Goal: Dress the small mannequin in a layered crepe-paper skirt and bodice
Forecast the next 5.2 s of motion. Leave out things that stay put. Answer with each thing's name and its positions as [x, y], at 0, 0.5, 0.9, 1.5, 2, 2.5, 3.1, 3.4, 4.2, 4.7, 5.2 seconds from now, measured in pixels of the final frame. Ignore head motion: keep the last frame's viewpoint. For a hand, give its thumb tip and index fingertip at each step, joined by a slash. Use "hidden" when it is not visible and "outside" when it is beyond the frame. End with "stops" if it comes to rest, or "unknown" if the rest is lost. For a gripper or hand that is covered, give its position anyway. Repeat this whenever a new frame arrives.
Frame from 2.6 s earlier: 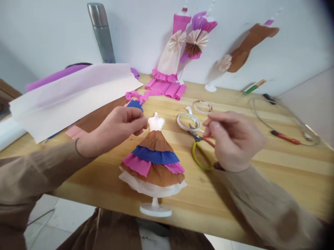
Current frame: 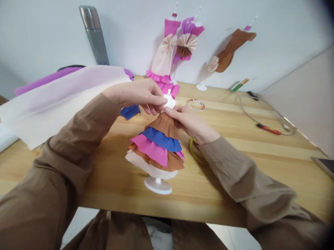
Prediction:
small mannequin in layered brown, blue and pink skirt: [159, 142] [180, 115] [195, 106] [225, 106] [233, 83] [268, 65] [265, 73] [261, 72] [250, 76] [250, 77] [261, 76]
left hand: [166, 105]/[160, 111] [179, 88]/[177, 88] [186, 82]/[175, 90] [181, 104]/[171, 111] [169, 110]/[163, 110] [194, 96]/[183, 104] [196, 106]/[187, 115] [191, 111]/[192, 108] [187, 101]/[190, 112] [194, 102]/[191, 109] [204, 104]/[188, 116]
right hand: [160, 108]/[171, 118] [197, 88]/[185, 87] [217, 89]/[207, 72] [273, 83]/[268, 40] [273, 63]/[283, 58] [329, 65]/outside outside outside [320, 70]/outside [319, 71]/outside outside

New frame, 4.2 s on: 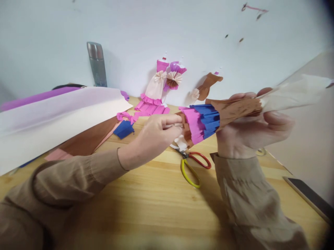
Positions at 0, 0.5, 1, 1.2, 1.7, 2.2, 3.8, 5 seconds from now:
small mannequin in layered brown, blue and pink skirt: [224, 116] [225, 116] [232, 116] [235, 117] [236, 122] [236, 126] hidden [182, 128]
left hand: [179, 130]/[182, 140] [185, 131]/[183, 137] [193, 133]/[180, 143] [189, 132]/[178, 144] [188, 143]/[173, 142] [185, 124]/[182, 143] [160, 109]/[169, 130] [172, 110]/[171, 110]
right hand: [268, 115]/[280, 94] [268, 115]/[278, 97] [279, 113]/[291, 94] [286, 113]/[297, 94] [330, 120]/[330, 100] outside/[319, 89] unknown

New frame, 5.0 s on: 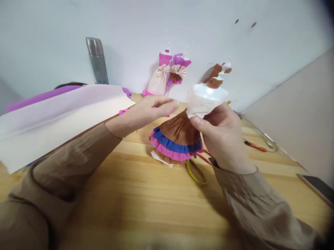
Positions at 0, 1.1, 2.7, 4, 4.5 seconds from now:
small mannequin in layered brown, blue and pink skirt: [187, 125] [153, 111] [153, 101] [146, 138] [146, 138]
scissors with red and yellow handles: [197, 165] [197, 165] [208, 156] [222, 146] [232, 143]
white tape roll: [182, 138] [182, 138] [182, 138] [179, 135] [178, 121]
left hand: [176, 106]/[175, 106] [153, 108]/[159, 104] [148, 91]/[156, 90] [175, 132]/[176, 132] [173, 120]/[169, 125]
right hand: [189, 116]/[192, 102] [183, 129]/[189, 139] [208, 157]/[197, 151] [220, 137]/[206, 145] [233, 135]/[212, 141]

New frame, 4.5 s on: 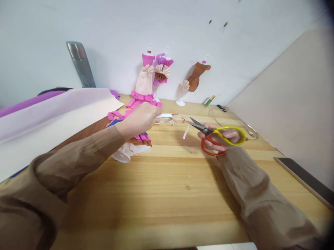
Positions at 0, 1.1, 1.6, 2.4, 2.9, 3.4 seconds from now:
scissors with red and yellow handles: [214, 135] [199, 161] [167, 169] stops
white tape roll: [164, 119] [160, 147] stops
strip of white tape backing: [185, 131] hidden [172, 131] [167, 123] [191, 138] [195, 138]
left hand: [158, 119]/[154, 123] [162, 111]/[159, 119] [169, 134]/[160, 138] [140, 102]/[134, 109] [132, 116]/[143, 116] unknown
right hand: [213, 128]/[197, 135] [205, 164]/[190, 159] [173, 141]/[171, 137] [169, 125]/[171, 129] [204, 137]/[200, 137] [187, 130]/[183, 130]

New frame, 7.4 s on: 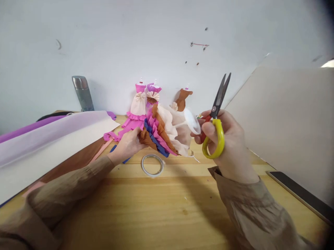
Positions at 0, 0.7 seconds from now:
right hand: [199, 122]/[206, 117] [196, 122]/[199, 117]

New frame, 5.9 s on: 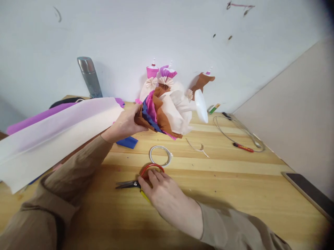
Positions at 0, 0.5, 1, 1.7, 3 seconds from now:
small mannequin in layered brown, blue and pink skirt: [162, 115] [158, 156] [142, 187] [146, 171] [144, 169]
scissors with red and yellow handles: [142, 183] [160, 194] stops
white tape roll: [160, 156] [160, 156] [160, 156] [166, 142] [173, 130]
left hand: [147, 129]/[144, 114] [143, 147]/[150, 133] [123, 157]/[135, 152] [137, 146]/[152, 151] [154, 126]/[152, 130]
right hand: [151, 187]/[140, 176] [202, 153]/[199, 157] [176, 160]/[173, 159] [173, 148]/[172, 149] [179, 137]/[180, 140]

